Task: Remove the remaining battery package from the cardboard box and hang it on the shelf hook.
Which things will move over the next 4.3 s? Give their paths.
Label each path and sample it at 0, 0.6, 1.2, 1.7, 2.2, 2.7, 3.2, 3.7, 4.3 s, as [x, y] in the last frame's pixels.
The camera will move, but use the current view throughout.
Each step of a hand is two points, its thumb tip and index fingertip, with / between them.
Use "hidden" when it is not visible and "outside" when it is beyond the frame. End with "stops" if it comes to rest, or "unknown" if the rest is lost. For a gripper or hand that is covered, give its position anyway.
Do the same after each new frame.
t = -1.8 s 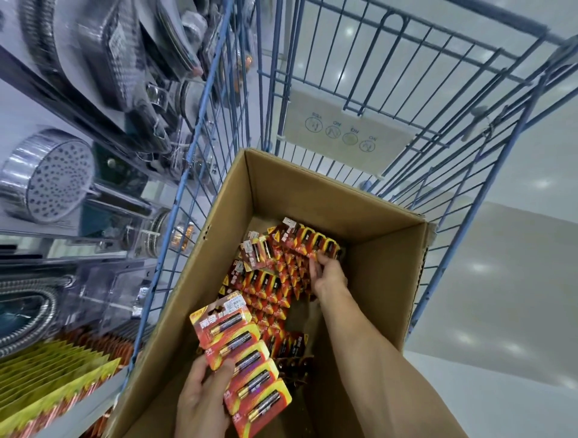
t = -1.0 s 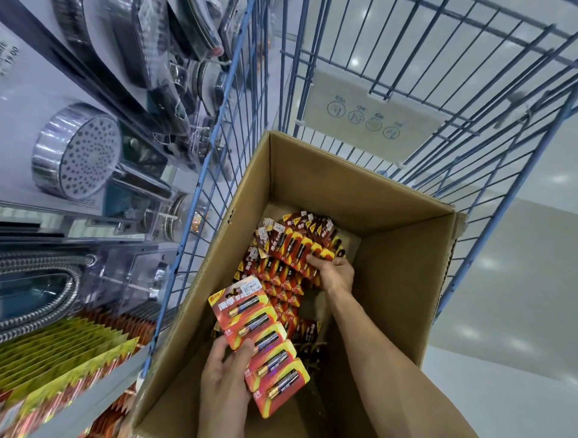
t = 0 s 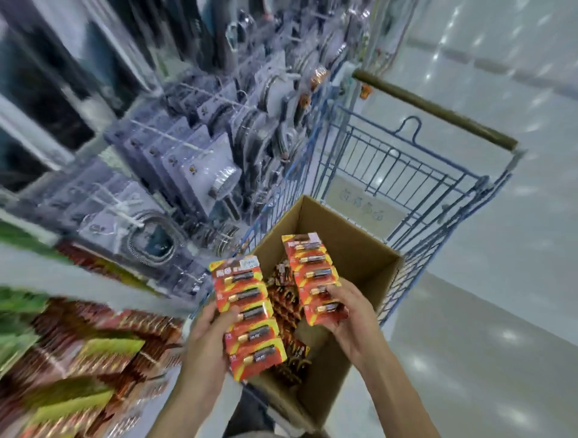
red and yellow battery pack: [247, 317] outside hidden hidden hidden hidden hidden hidden hidden
red and yellow battery pack: [312, 278] outside hidden hidden hidden hidden hidden hidden hidden
left hand: [239, 309]/[242, 295] outside unknown
right hand: [325, 289]/[322, 279] outside/[134, 401] unknown

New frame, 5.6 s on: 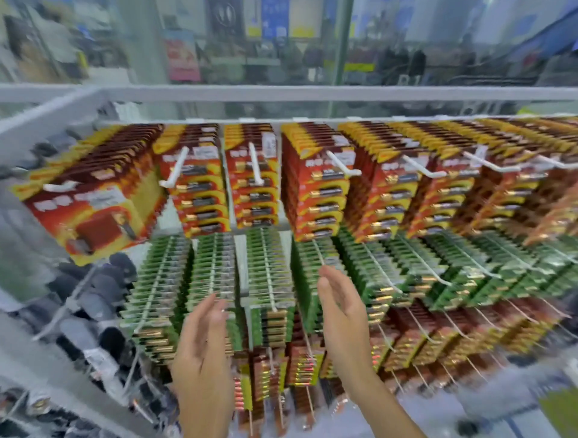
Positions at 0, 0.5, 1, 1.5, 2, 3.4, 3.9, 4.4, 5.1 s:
left hand: [219, 306]/[222, 292] outside outside outside outside outside outside outside outside
right hand: [323, 277]/[321, 262] [576, 408]/[566, 392] outside outside outside outside outside outside outside

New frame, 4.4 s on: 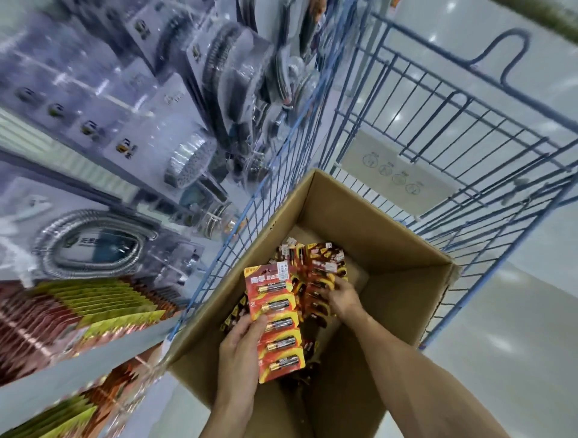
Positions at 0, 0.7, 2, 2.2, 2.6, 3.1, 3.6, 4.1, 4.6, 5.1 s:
red and yellow battery pack: [275, 321] [214, 394] hidden hidden hidden hidden hidden hidden hidden hidden
red and yellow battery pack: [323, 287] [379, 367] hidden hidden hidden hidden hidden hidden hidden hidden
left hand: [265, 315]/[268, 309] [181, 401]/[195, 364] unknown
right hand: [318, 289]/[319, 280] [410, 359]/[374, 325] unknown

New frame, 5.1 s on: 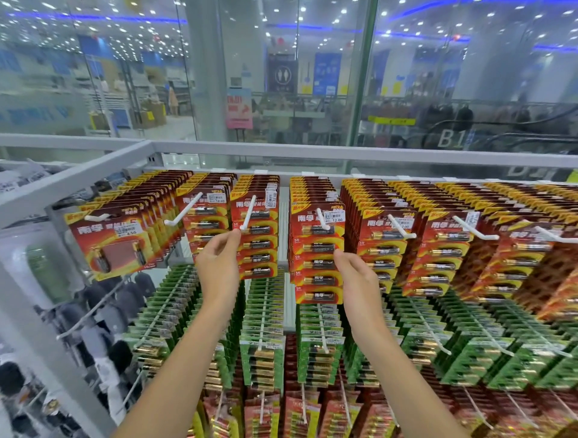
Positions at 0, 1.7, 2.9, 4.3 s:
left hand: [236, 230]/[242, 230] outside outside outside
right hand: [336, 248]/[325, 251] outside outside outside

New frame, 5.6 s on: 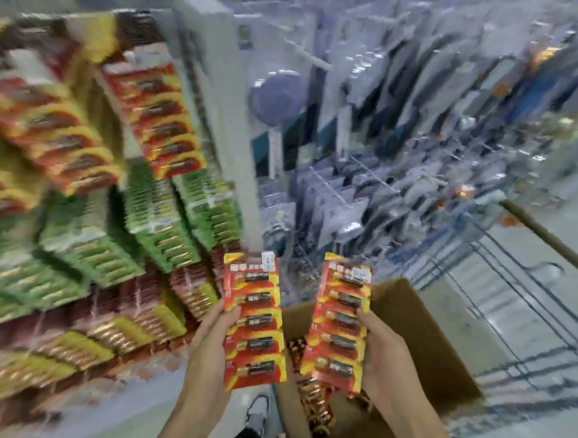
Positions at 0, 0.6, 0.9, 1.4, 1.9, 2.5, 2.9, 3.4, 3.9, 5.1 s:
red and yellow battery pack: [254, 320] outside outside hidden hidden hidden hidden outside outside hidden
red and yellow battery pack: [339, 322] [89, 374] outside outside outside outside outside outside outside outside
left hand: [233, 308]/[231, 295] outside unknown
right hand: [353, 308]/[330, 304] [62, 366]/[50, 360] outside outside outside outside unknown

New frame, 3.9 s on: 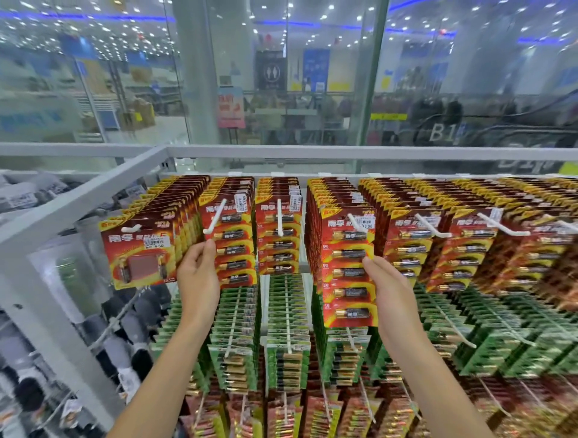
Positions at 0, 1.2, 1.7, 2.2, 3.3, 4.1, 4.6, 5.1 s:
red and yellow battery pack: [349, 267] [343, 257] hidden hidden hidden hidden hidden hidden
left hand: [210, 239]/[218, 240] outside unknown
right hand: [364, 257]/[350, 257] outside unknown

